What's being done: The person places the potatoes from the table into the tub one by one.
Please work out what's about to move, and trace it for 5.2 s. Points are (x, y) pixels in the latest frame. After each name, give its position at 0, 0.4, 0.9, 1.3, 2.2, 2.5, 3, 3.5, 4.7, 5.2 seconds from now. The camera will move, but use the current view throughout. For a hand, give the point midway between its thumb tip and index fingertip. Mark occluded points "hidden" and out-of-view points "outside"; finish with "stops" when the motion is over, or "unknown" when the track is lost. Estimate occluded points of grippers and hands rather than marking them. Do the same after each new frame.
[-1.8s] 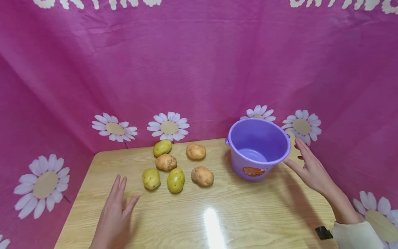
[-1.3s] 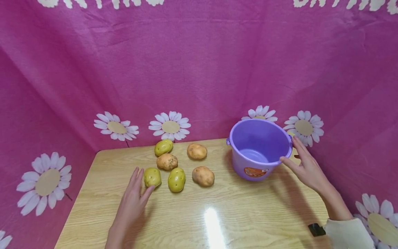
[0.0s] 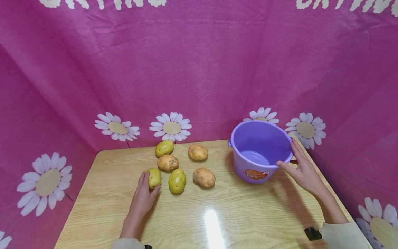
yellow-green potato: (154, 178) (153, 178) (153, 178) (153, 177) (154, 173) (155, 168) (157, 159) (157, 156) (205, 142) (231, 140)
left hand: (158, 176) (158, 175) (159, 174) (156, 174) (157, 168) (159, 164) (160, 156) (162, 153) (207, 140) (232, 138)

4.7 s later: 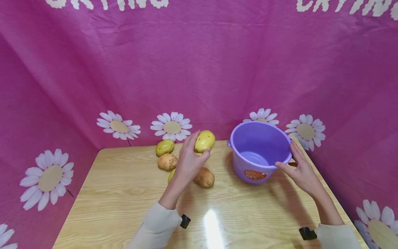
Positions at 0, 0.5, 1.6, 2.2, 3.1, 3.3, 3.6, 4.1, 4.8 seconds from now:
yellow-green potato: (205, 141) (230, 140) (253, 143) (251, 150) (256, 158) stops
left hand: (207, 139) (231, 138) (253, 141) (250, 143) (201, 144) (191, 146) (180, 148) (171, 156) (176, 170)

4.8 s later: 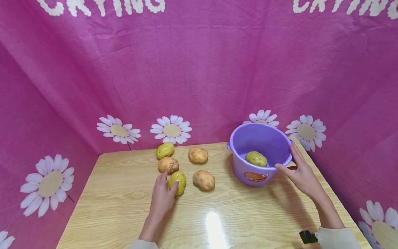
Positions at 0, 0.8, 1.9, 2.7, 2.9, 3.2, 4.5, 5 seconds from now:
yellow-green potato: (177, 183) (178, 182) (179, 182) (178, 181) (177, 176) (174, 171) (167, 148) (173, 148)
left hand: (176, 173) (180, 179) (181, 178) (180, 178) (179, 174) (176, 168) (170, 146) (176, 146)

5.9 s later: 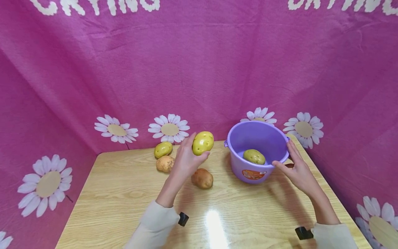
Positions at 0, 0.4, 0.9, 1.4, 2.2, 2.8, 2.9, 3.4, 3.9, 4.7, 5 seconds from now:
yellow-green potato: (203, 143) (219, 141) (239, 142) (250, 143) (246, 151) (243, 157) stops
left hand: (204, 141) (219, 139) (238, 139) (248, 141) (254, 141) (227, 140) (222, 141) (201, 143) (197, 147) (197, 165) (200, 169)

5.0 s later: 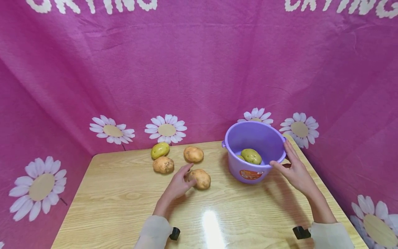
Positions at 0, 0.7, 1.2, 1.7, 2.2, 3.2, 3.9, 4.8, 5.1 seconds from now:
brown potato: (200, 179) (200, 179) (201, 178) (200, 175) (200, 173) (197, 165) (196, 158) (194, 147) (195, 147)
left hand: (198, 169) (201, 174) (202, 174) (200, 172) (200, 170) (197, 162) (196, 156) (193, 145) (195, 145)

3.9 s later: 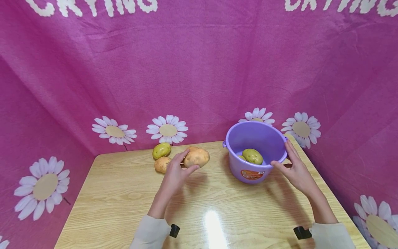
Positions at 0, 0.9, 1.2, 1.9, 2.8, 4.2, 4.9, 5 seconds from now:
brown potato: (197, 158) (194, 147) (196, 147) (219, 143) (243, 141) (261, 162) stops
left hand: (197, 156) (194, 145) (196, 145) (219, 141) (242, 138) (231, 138) (204, 140) (199, 140)

